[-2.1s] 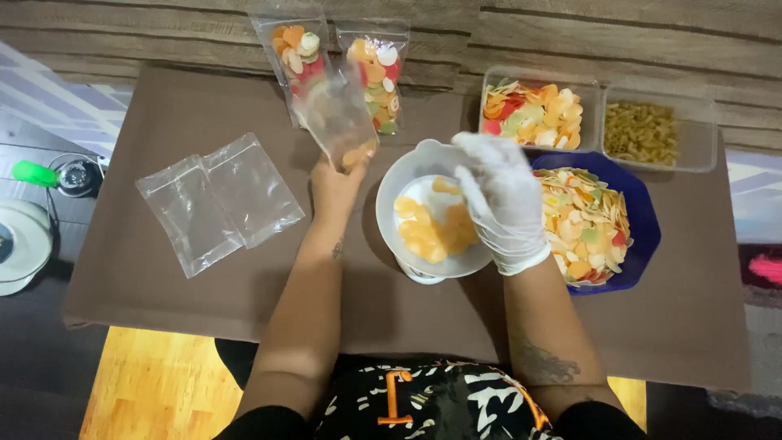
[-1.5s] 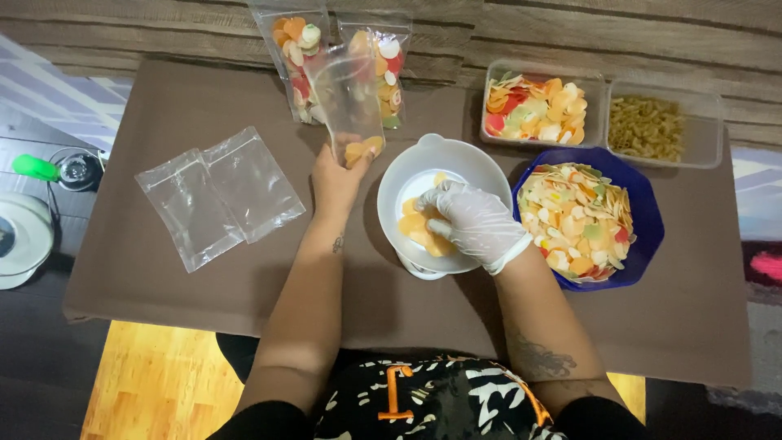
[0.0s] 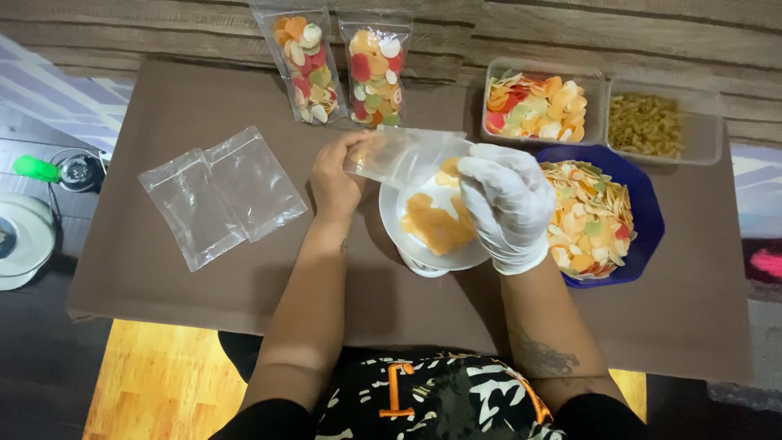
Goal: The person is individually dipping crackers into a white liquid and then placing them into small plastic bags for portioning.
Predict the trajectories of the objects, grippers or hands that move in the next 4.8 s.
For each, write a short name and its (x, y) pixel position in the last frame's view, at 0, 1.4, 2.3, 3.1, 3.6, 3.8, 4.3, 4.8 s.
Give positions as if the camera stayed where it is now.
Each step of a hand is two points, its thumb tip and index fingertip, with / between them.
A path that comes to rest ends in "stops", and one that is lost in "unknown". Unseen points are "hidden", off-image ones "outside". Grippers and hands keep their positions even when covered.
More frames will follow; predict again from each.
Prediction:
clear plastic zip bag: (403, 156) (361, 120) (398, 153) (321, 96) (345, 106) (322, 94) (295, 93) (370, 118)
left hand: (369, 150)/(366, 139) (373, 154)/(350, 150) (370, 149)/(368, 137) (375, 152)/(357, 136) (376, 152)/(353, 140) (372, 148)/(361, 142) (356, 139)/(345, 136) (372, 153)/(348, 137)
right hand: (459, 177)/(464, 163) (442, 213)/(441, 203) (451, 154)/(450, 137) (434, 209)/(435, 197) (438, 224)/(434, 201) (440, 222)/(438, 199) (441, 216)/(443, 203) (473, 156)/(471, 139)

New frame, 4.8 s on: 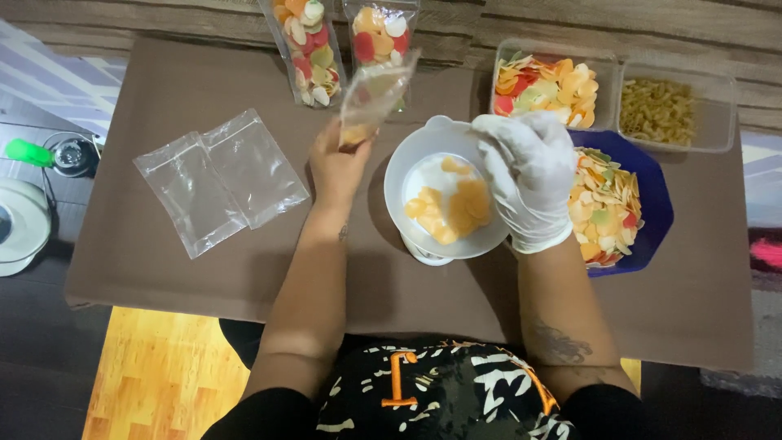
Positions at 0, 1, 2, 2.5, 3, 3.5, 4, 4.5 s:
clear plastic zip bag: (373, 100) (385, 106) (377, 104) (416, 144) (414, 144) (312, 83) (311, 82) (300, 80)
left hand: (375, 137)/(350, 119) (371, 132)/(355, 117) (378, 139)/(352, 117) (372, 132)/(377, 123) (372, 132)/(373, 124) (372, 128)/(346, 116) (376, 127)/(351, 116) (365, 122)/(351, 118)
right hand: (481, 140)/(479, 122) (478, 142)/(481, 113) (450, 215)/(452, 198) (472, 163)/(477, 150) (470, 158)/(469, 134) (434, 214)/(434, 192) (433, 227)/(430, 211) (435, 233)/(429, 212)

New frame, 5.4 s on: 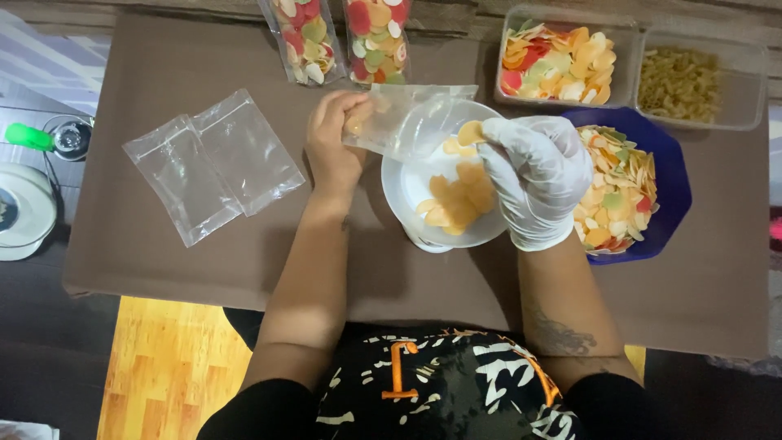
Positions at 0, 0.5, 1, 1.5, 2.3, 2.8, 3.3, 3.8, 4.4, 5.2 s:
clear plastic zip bag: (406, 120) (407, 118) (402, 108) (401, 106) (413, 128) (289, 59) (358, 77) (397, 94) (416, 127) (409, 117)
orange cracker: (470, 132) (398, 114) hidden hidden hidden hidden hidden hidden hidden hidden
left hand: (366, 109)/(365, 101) (366, 113)/(365, 102) (369, 111)/(363, 97) (367, 112)/(360, 96) (375, 116)/(371, 104) (364, 104)/(330, 94) (379, 110)/(340, 96) (371, 114)/(363, 103) (371, 116)/(371, 102) (364, 126)/(366, 98)
right hand: (477, 139)/(488, 124) (484, 127)/(496, 99) (461, 215)/(458, 171) (449, 196)/(452, 187) (468, 142)/(464, 128) (465, 197)/(455, 164) (441, 208)/(437, 189) (452, 197)/(450, 189) (487, 155)/(488, 137) (454, 165)/(445, 154)

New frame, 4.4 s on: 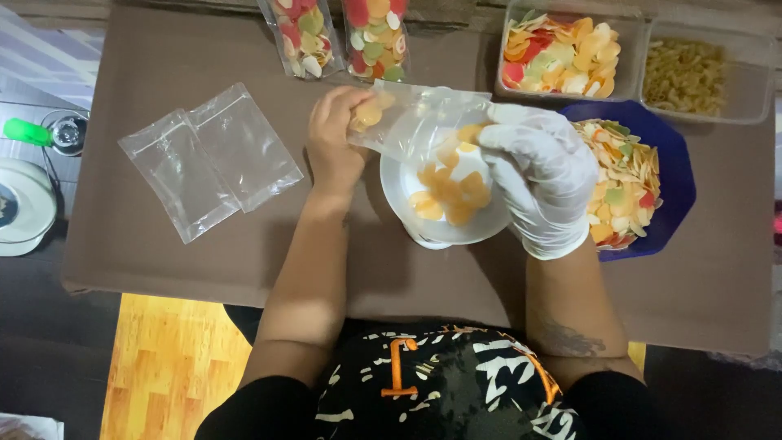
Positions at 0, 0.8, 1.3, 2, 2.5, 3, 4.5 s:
clear plastic zip bag: (415, 121) (408, 111) (407, 111) (415, 119) (311, 62) (331, 63) (419, 91)
left hand: (369, 111)/(369, 95) (362, 120)/(364, 92) (360, 121)/(364, 93) (347, 142)/(367, 95) (362, 100)/(335, 86) (368, 101)/(347, 96) (385, 114)/(361, 72)
right hand: (487, 150)/(488, 132) (453, 160)/(444, 148) (454, 152)/(448, 137) (478, 126)/(483, 93) (465, 199)/(454, 174) (451, 184)/(447, 187) (470, 146)/(471, 105)

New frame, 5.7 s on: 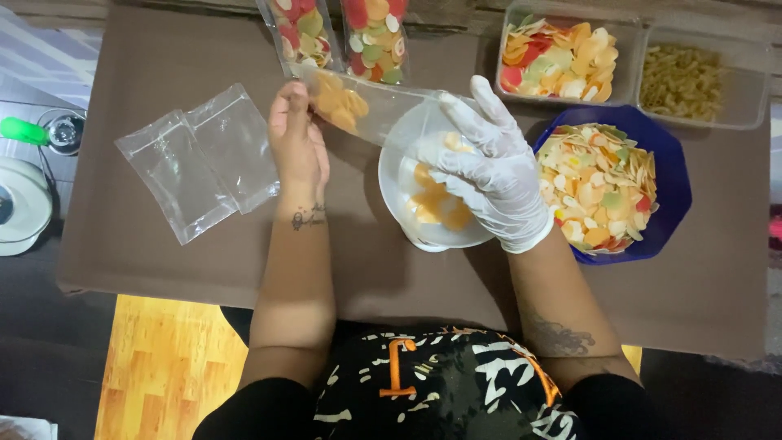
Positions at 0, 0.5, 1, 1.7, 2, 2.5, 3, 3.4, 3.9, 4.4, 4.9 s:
clear plastic zip bag: (376, 112) (381, 114) (374, 94) (360, 96) (373, 111) (372, 110) (375, 112) (378, 117) (381, 89) (372, 95) (376, 101)
orange cracker: hidden hidden hidden hidden hidden hidden (416, 119) (399, 109) hidden hidden hidden
left hand: (298, 90)/(302, 89) (294, 97)/(303, 103) (304, 89)/(323, 90) (341, 102)/(359, 109) (344, 102)/(356, 103) (345, 100)/(361, 102) (348, 105)/(365, 103) (349, 104)/(362, 102) (348, 99)/(360, 82) (335, 93)/(363, 99) (340, 97)/(362, 103)
right hand: (436, 172)/(426, 158) (433, 164)/(429, 144) (438, 172)/(444, 116) (437, 199)/(417, 167) (432, 191)/(428, 173) (438, 170)/(430, 163) (442, 109)/(415, 98) (442, 69)/(388, 69) (478, 171)/(486, 140) (473, 200)/(473, 177) (463, 196)/(469, 191)

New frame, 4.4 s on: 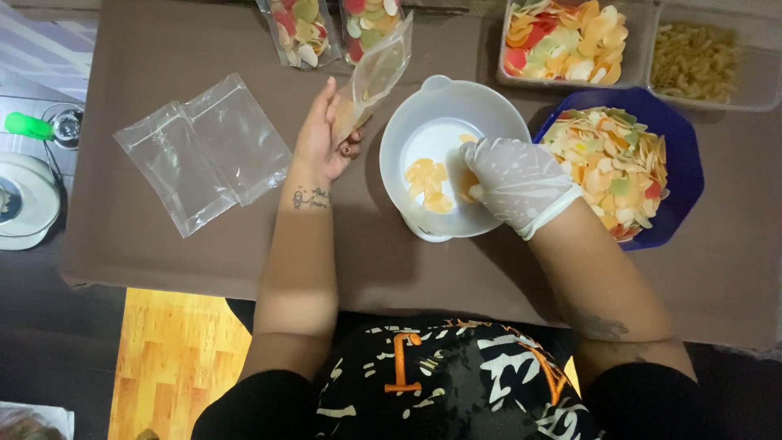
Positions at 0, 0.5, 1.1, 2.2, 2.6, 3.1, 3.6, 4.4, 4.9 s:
clear plastic zip bag: (373, 81) (377, 87) (392, 99) (384, 91) (370, 75) (371, 75) (373, 80) (383, 95) (375, 86)
left hand: (335, 80)/(364, 85) (340, 84)/(362, 90) (352, 86)/(377, 87) (345, 86)/(361, 88) (338, 85)/(360, 94) (339, 84)/(356, 96) (344, 81)/(358, 101) (347, 86)/(363, 89) (340, 87)/(360, 92)
right hand: (478, 188)/(478, 165) (468, 184)/(473, 179) (467, 73)/(457, 60) (474, 66)/(453, 41) (469, 207)/(458, 191) (462, 209)/(454, 191) (446, 193)/(443, 187) (472, 49)/(431, 43) (441, 197)/(432, 176)

